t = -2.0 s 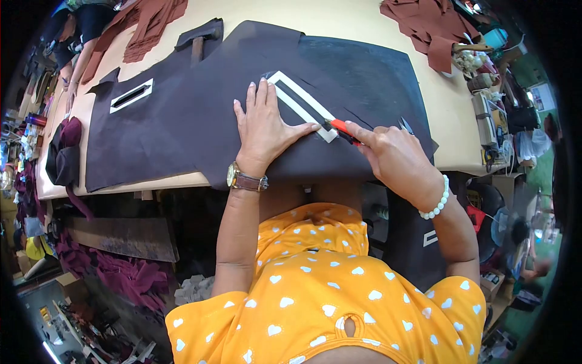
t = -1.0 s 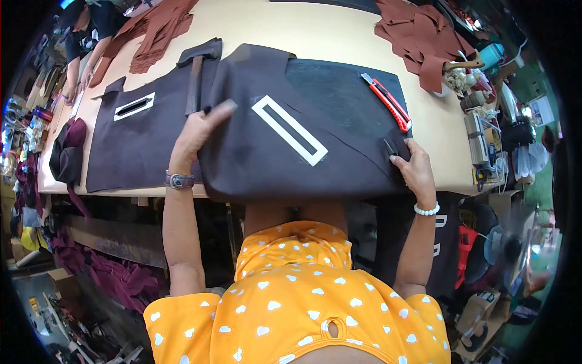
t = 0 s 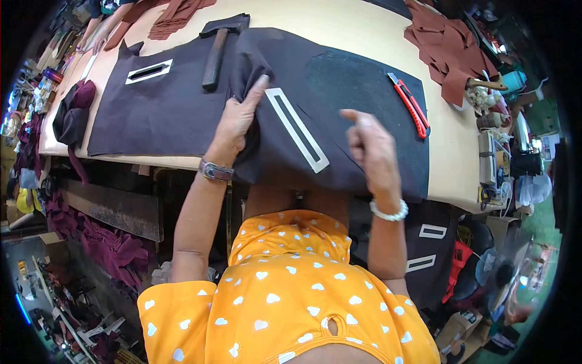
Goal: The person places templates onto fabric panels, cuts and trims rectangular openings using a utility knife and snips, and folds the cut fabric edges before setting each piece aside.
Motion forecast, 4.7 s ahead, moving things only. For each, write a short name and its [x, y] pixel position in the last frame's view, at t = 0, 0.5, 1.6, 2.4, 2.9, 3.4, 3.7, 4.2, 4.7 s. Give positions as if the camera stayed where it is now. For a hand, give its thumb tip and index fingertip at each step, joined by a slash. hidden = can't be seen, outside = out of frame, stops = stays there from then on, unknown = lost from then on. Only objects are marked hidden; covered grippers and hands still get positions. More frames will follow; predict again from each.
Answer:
dark brown fabric panel with white rectangular frames: [296, 127] [285, 121] [277, 104] [291, 116] [295, 115] [301, 120] [296, 117] [293, 117] [279, 208]
black thread snips: [397, 157] [326, 141] [317, 127] [331, 158] [339, 152] [397, 130] stops
left hand: [266, 85]/[261, 94] [277, 100]/[264, 84] [301, 113]/[294, 93] [315, 125]/[313, 123] [315, 119]/[314, 115] [313, 120]/[315, 115] [317, 129]/[315, 120] [304, 123]/[300, 110] [296, 187]/[311, 156]
right hand: [366, 121]/[350, 116] [324, 132]/[315, 123] [329, 124]/[336, 127] [344, 146]/[342, 154] [354, 149]/[357, 149] [375, 133]/[382, 117] [335, 129]/[336, 123] [343, 136]/[342, 128] [336, 186]/[326, 170]

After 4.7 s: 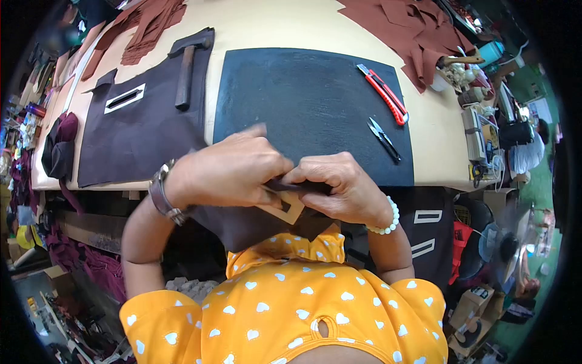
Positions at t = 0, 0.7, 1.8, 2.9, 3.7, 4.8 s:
dark brown fabric panel with white rectangular frames: [255, 218] [190, 154] [245, 119] [262, 134] [258, 136] [267, 135]
black thread snips: [385, 140] [374, 132] hidden [317, 154] [311, 164] [323, 166]
left hand: [269, 196]/[281, 163] [198, 114]/[203, 114] [267, 129]/[286, 123] [294, 138]/[296, 132] [289, 137]/[294, 137] [296, 138]/[301, 137]
right hand: [308, 190]/[295, 176] [373, 136]/[372, 128] [253, 148]/[256, 137] [320, 146]/[322, 151] [316, 159]/[317, 165] [329, 155]/[328, 159]

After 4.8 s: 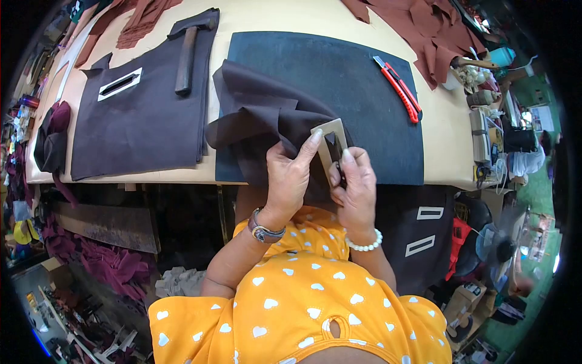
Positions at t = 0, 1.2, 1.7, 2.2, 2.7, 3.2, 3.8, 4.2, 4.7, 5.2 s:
dark brown fabric panel with white rectangular frames: [282, 127] [285, 121] [289, 150] [277, 159] [276, 171] [274, 171] [264, 164] [265, 165] [263, 167] [257, 167]
black thread snips: [340, 164] [393, 139] stops
left hand: [315, 133]/[319, 132] [314, 127]/[318, 121] [238, 122]/[231, 108] [241, 140]/[236, 119] [305, 149]/[308, 142] [298, 151]/[304, 145] [264, 151]/[259, 144] [262, 151]/[257, 145] [261, 154]/[255, 138] [236, 146]/[236, 119]
right hand: [348, 153]/[346, 157] [330, 106]/[335, 105] [354, 174]/[359, 148] [344, 148]/[343, 124] [340, 153]/[337, 138] [342, 146]/[347, 127] [314, 143]/[325, 110] [316, 144]/[334, 111] [291, 141]/[306, 106] [253, 138]/[251, 98]

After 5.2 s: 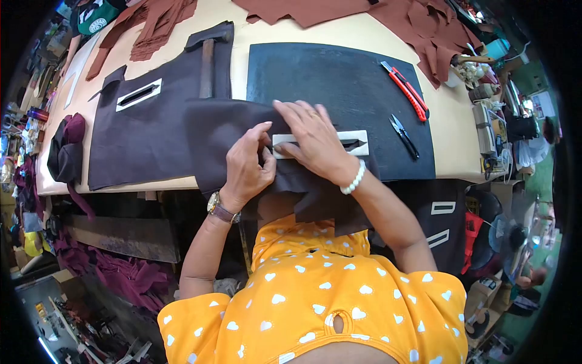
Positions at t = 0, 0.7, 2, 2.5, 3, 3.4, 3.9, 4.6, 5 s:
dark brown fabric panel with white rectangular frames: [286, 168] [310, 71] [337, 112] [334, 113] [323, 110] [312, 118] [317, 113] [311, 117] [263, 108]
left hand: [265, 150]/[267, 124] [328, 130]/[331, 96] [317, 153]/[318, 143] [316, 153]/[317, 144] [288, 161]/[283, 153] [273, 165]/[266, 159] [265, 165]/[257, 144] [259, 66]/[245, 62] [150, 68]/[154, 66]
right hand: [281, 142]/[277, 105] [383, 71]/[381, 60] [347, 148]/[344, 134] [337, 139]/[341, 118] [305, 150]/[308, 120] [316, 146]/[323, 116] [272, 168]/[274, 128] [282, 77]/[288, 61] [325, 76]/[321, 71]

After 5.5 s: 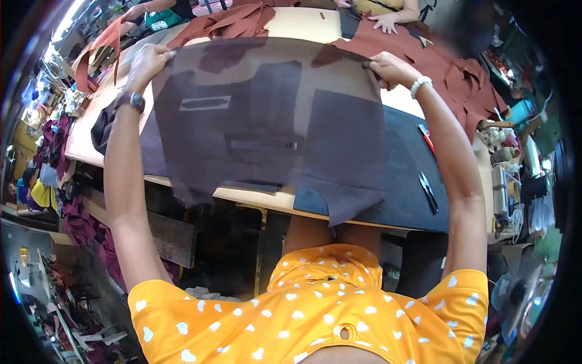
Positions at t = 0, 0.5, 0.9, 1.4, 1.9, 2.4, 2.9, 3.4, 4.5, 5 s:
dark brown fabric panel with white rectangular frames: [268, 123] [242, 15] [221, 76] [219, 127] [216, 132] [207, 133] [217, 128] [226, 133] [221, 133] [217, 131]
left hand: [173, 50]/[170, 53] [137, 11]/[136, 2] [129, 102]/[126, 91] [149, 153]/[142, 149] [142, 154]/[133, 150] [156, 130]/[141, 118] [198, 102]/[201, 96] [227, 103]/[221, 94] [249, 108]/[230, 91] [248, 108]/[230, 91]
right hand: [367, 65]/[375, 77] outside [307, 87]/[302, 73] [281, 128]/[283, 131] [274, 151]/[271, 137] [276, 152]/[273, 137] [273, 153]/[273, 136] [270, 104]/[268, 91] [286, 99]/[292, 92] [268, 100]/[286, 88]

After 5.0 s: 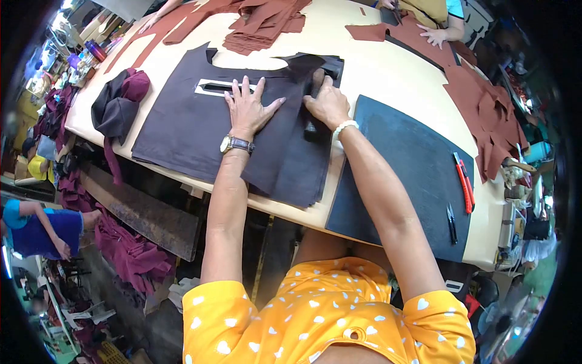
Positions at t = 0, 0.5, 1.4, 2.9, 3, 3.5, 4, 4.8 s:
dark brown fabric panel with white rectangular frames: [246, 127] [247, 130] [261, 134] stops
hammer with wooden handle: [316, 89] [340, 87] [312, 97] stops
left hand: [281, 102]/[262, 78] [282, 102]/[262, 79] [277, 99]/[260, 76] [400, 221]/[404, 193] [399, 221]/[404, 193] unknown
right hand: [307, 97]/[327, 86] [327, 95]/[349, 66] [298, 216]/[304, 185] [437, 306]/[440, 306] [439, 305]/[440, 303] [430, 307]/[438, 301] [424, 302]/[432, 296] [436, 304]/[438, 300]

